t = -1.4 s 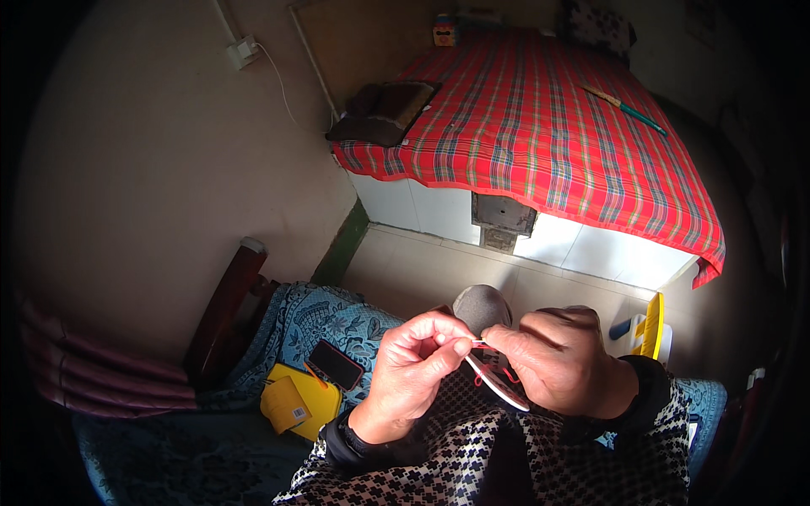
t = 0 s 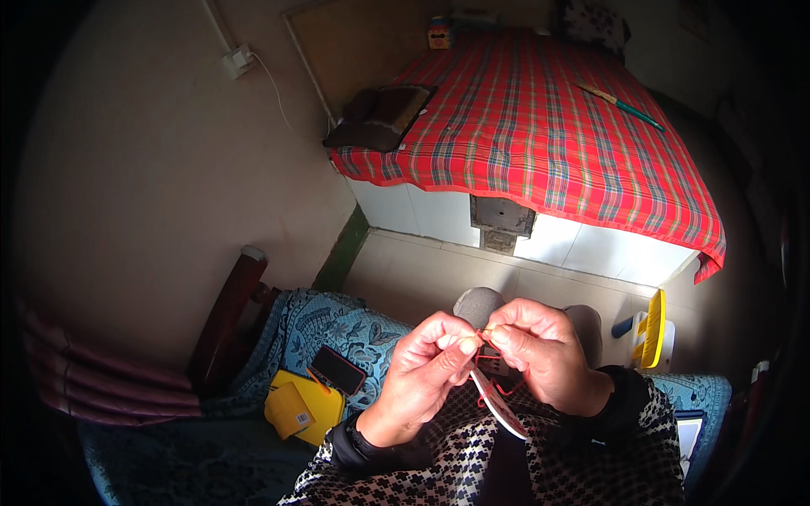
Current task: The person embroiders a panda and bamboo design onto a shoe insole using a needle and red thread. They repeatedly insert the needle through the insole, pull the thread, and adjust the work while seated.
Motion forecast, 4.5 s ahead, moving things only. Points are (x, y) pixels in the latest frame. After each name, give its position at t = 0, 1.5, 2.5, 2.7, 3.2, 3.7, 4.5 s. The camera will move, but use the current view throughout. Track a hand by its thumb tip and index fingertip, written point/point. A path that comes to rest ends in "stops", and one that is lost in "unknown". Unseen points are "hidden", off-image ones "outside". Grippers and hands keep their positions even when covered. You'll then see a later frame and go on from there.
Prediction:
panda embroidered insole: (491, 396) (493, 385) (491, 391) (495, 388) (496, 384) (480, 384) (496, 372)
sewing needle: (482, 334) (480, 337) (481, 336) (482, 331) (477, 313) (478, 311) hidden
red embroidery thread: (489, 357) (488, 355) (488, 359) (487, 350) (486, 344) (486, 328) (487, 321)
left hand: (470, 339)/(472, 340) (467, 341)/(473, 336) (470, 341)/(474, 340) (472, 337)/(477, 338) (482, 335)/(482, 327) (471, 327)/(473, 322) (464, 322)/(460, 321)
right hand: (498, 329)/(486, 333) (502, 339)/(495, 330) (495, 341)/(490, 331) (495, 339)/(492, 321) (492, 326)/(496, 309) (500, 322)/(497, 308) (513, 301)/(502, 313)

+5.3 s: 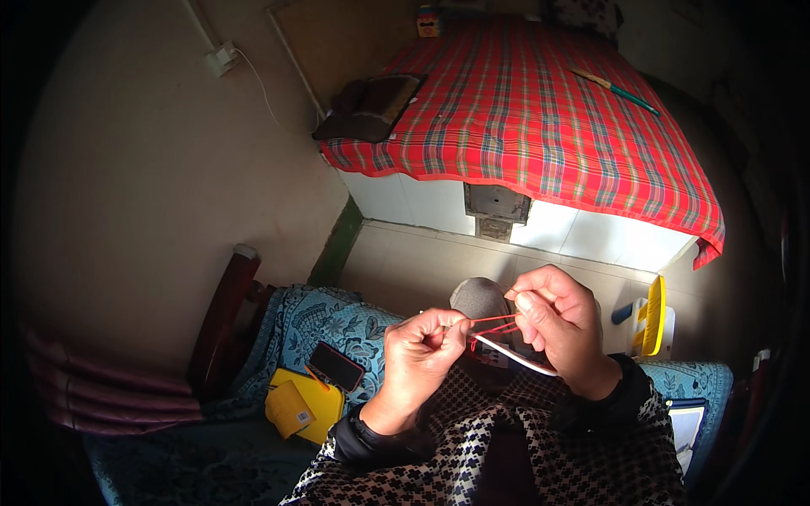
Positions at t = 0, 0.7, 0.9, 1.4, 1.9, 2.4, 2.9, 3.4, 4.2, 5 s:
panda embroidered insole: (500, 352) (491, 328) (473, 326) (449, 297) (413, 270) (412, 257) (377, 245) (364, 246) (402, 251) (402, 250)
red embroidery thread: (494, 320) (489, 301) (482, 317) (424, 264) (498, 282) (503, 268) (528, 260) (542, 261) hidden hidden
left hand: (465, 323)/(465, 324) (438, 307)/(444, 309) (438, 302)/(444, 295) (384, 279)/(369, 264) (463, 289)/(451, 268) (440, 289)/(438, 272) (407, 281)/(404, 271) (392, 273)/(382, 264) (442, 309)/(428, 277) (445, 311)/(435, 286)
right hand: (520, 299)/(509, 296) (538, 280)/(530, 278) (522, 301)/(516, 301) (513, 314)/(511, 306) (524, 291)/(518, 288) (584, 236)/(570, 221) (679, 225)/(672, 210) (736, 246)/(735, 235) (497, 317)/(489, 299) (495, 322)/(492, 305)

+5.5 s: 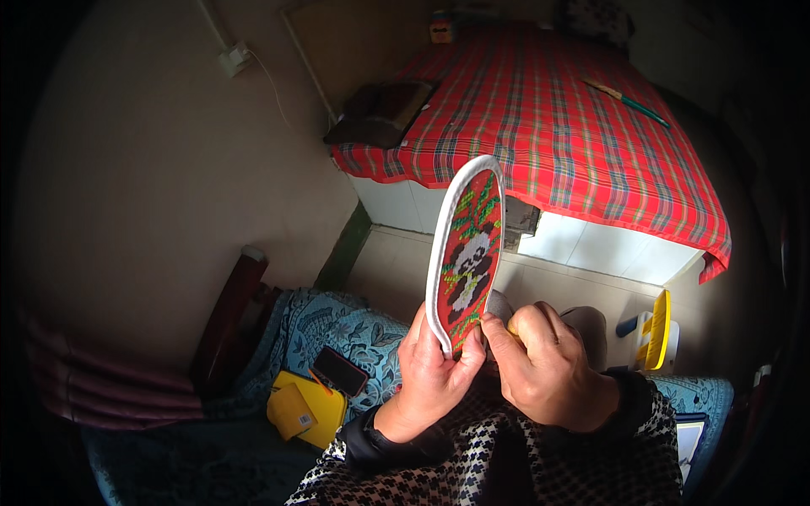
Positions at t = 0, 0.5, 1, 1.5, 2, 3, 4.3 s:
panda embroidered insole: (466, 259) (454, 265) (462, 268) (437, 270) (390, 277) (418, 284) (456, 283)
red embroidery thread: hidden hidden hidden (518, 302) (544, 316) hidden hidden
left hand: (473, 329)/(463, 301) (478, 333)/(481, 308) (486, 340)/(489, 313) (460, 335)/(460, 307) (401, 309)/(404, 312) (423, 304)/(462, 270) (470, 331)/(472, 312)
right hand: (499, 343)/(494, 319) (503, 314)/(481, 309) (515, 295)/(502, 302) (574, 258)/(571, 266) (663, 309)/(662, 310) (474, 351)/(458, 329) (505, 311)/(500, 309)

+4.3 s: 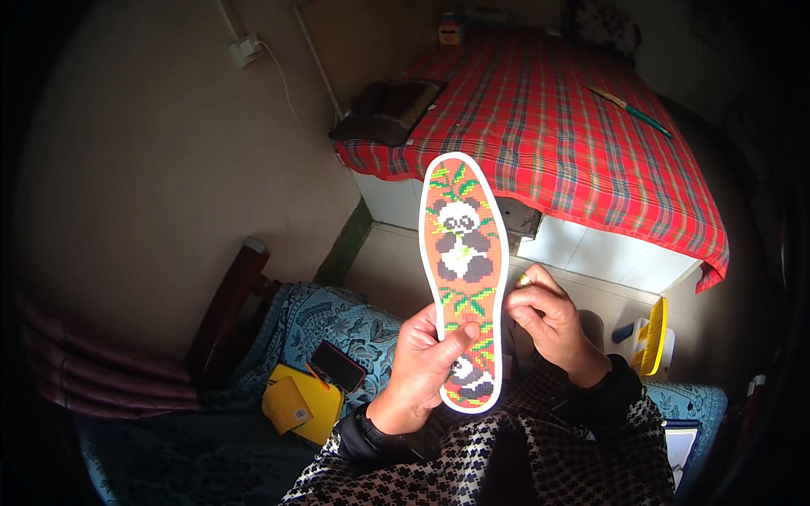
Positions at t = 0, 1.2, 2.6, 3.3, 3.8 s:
panda embroidered insole: (464, 278) (466, 278) (409, 295) (398, 295) (357, 312)
sewing needle: hidden (486, 312) hidden hidden (513, 272)
red embroidery thread: hidden hidden (570, 310) (467, 337) (482, 323)
left hand: (476, 326)/(479, 307) (481, 328)/(478, 297) (443, 309)/(440, 294) (432, 351)/(440, 319) (399, 311)/(409, 334)
right hand: (509, 308)/(505, 306) (500, 321)/(499, 308) (668, 263)/(665, 259) (491, 331)/(500, 332) (514, 300)/(533, 296)

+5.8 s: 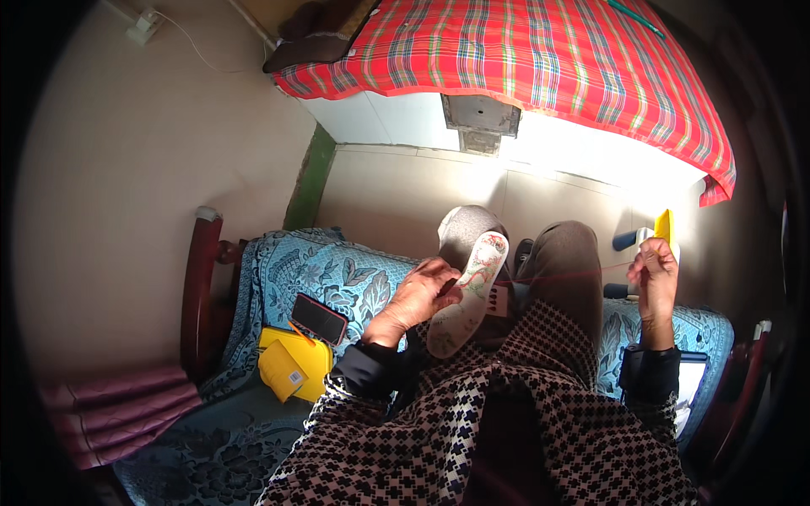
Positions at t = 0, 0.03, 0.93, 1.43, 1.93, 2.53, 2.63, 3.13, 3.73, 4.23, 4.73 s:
panda embroidered insole: (470, 293) (470, 294) (463, 296) (476, 303) (417, 252) (417, 238) (391, 225) (316, 234) (328, 230) (373, 194) (371, 195)
red embroidery thread: (557, 276) (557, 276) (549, 279) (567, 269) (545, 252) (561, 266) (551, 255) (527, 249) (522, 252) hidden hidden
left hand: (452, 292)/(450, 277) (457, 294)/(456, 280) (392, 284)/(400, 257) (459, 304)/(480, 293) (415, 245)/(410, 217) (432, 286)/(432, 270) (404, 264)/(400, 250) (341, 247)/(334, 237) (348, 252)/(337, 231) (415, 276)/(392, 232) (415, 283)/(388, 238)
right hand: (650, 243)/(645, 247) (644, 245)/(640, 249) (664, 239)/(661, 240) (664, 238)/(661, 233) (711, 233)/(704, 227) (746, 234)/(742, 218) (759, 239)/(756, 216) (781, 258)/(781, 240) (769, 230)/(766, 215) (506, 305)/(471, 275) (495, 307)/(469, 275)

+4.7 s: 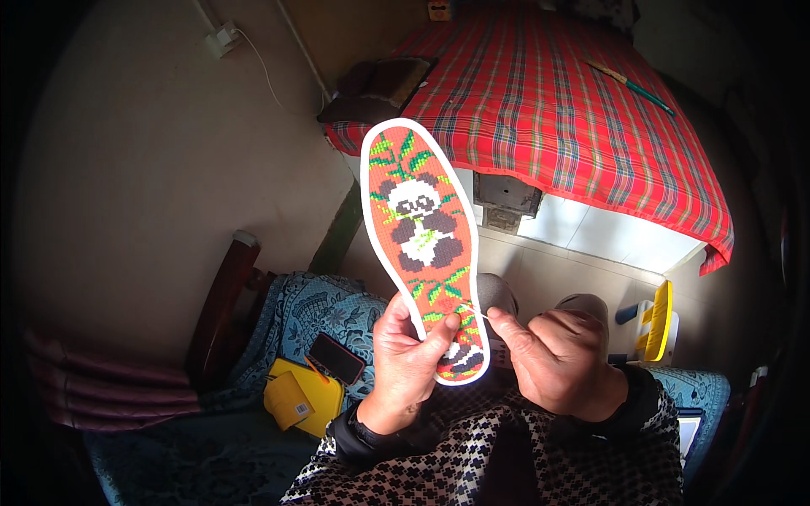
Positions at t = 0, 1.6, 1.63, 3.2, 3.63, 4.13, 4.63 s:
panda embroidered insole: (424, 249) (453, 254) (451, 254) (436, 275) (452, 264) (470, 276) (465, 276)
sewing needle: (476, 312) hidden hidden (453, 323) (484, 317) hidden hidden
left hand: (457, 318)/(440, 281) (470, 323)/(474, 297) (468, 321)/(472, 296) (445, 304)/(495, 277) (450, 308)/(462, 288) (479, 324)/(484, 308) (480, 318)/(483, 301)
right hand: (516, 339)/(501, 310) (601, 242)/(595, 248) (614, 243)/(611, 247) (494, 343)/(484, 324) (521, 326)/(509, 310) (513, 306)/(508, 306) (520, 299)/(519, 291)

